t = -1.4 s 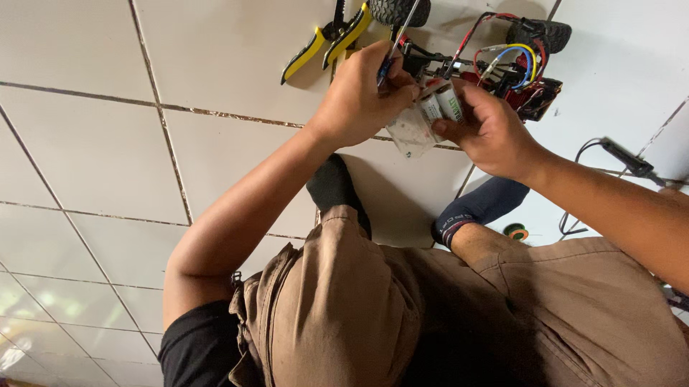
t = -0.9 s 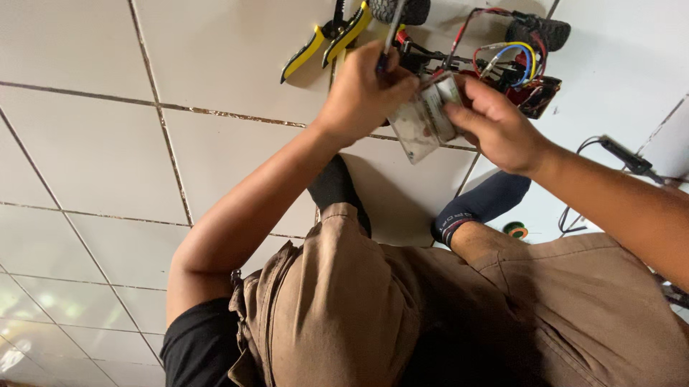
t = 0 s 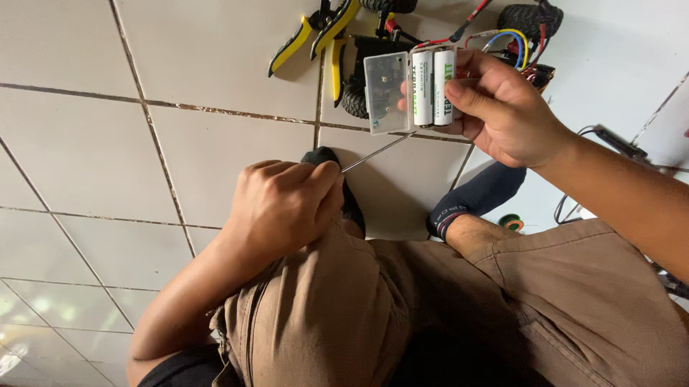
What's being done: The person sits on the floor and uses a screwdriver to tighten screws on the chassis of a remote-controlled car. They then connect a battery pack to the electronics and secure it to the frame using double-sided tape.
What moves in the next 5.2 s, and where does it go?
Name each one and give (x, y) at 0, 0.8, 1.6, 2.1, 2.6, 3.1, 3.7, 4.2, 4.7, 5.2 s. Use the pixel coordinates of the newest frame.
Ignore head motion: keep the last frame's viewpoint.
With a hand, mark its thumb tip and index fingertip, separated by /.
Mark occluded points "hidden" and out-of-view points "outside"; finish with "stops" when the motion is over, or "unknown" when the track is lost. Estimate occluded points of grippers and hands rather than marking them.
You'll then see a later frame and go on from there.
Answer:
screwdriver: (361, 161) (366, 155) (373, 160) (382, 154) (395, 151) (397, 151) (387, 138) (432, 74) (435, 83) (434, 127)
white cylindrical battery with green lettering: (444, 87) (443, 83) (443, 85) (439, 89) (440, 88) (438, 87) (435, 91) (427, 99) stops
left hand: (335, 177)/(324, 184) (350, 177)/(339, 173) (357, 184)/(345, 179) (356, 176)/(346, 170) (355, 183)/(353, 164) (365, 176)/(359, 159) (359, 145)/(344, 150) (419, 130)/(396, 81) (419, 137)/(407, 86) (414, 136)/(411, 109)
right hand: (450, 84)/(422, 67) (450, 83)/(426, 64) (448, 88)/(428, 60) (446, 90)/(436, 66) (442, 91)/(438, 72) (437, 90)/(438, 69) (437, 95)/(427, 77) (437, 87)/(424, 76) (433, 99)/(425, 83) (436, 99)/(421, 83)

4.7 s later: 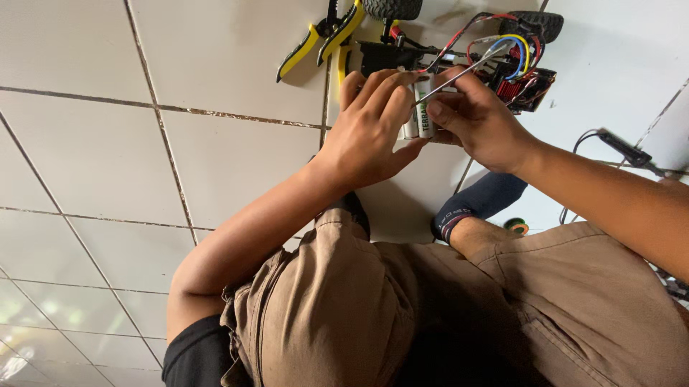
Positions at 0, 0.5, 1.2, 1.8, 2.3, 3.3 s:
screwdriver: (436, 90) (435, 133) (309, 77) (454, 108) (450, 102) (388, 138)
clear plastic battery case: (418, 108) (418, 100) (405, 107) (399, 98) (395, 101) (404, 93)
white cylindrical battery with green lettering: (425, 110) (423, 106) (349, 115) hidden hidden (425, 110)
left hand: (421, 142)/(409, 93) (416, 142)/(413, 115) (351, 96)/(335, 100) (423, 144)/(418, 131) (420, 150)/(418, 125) (414, 131)/(413, 116)

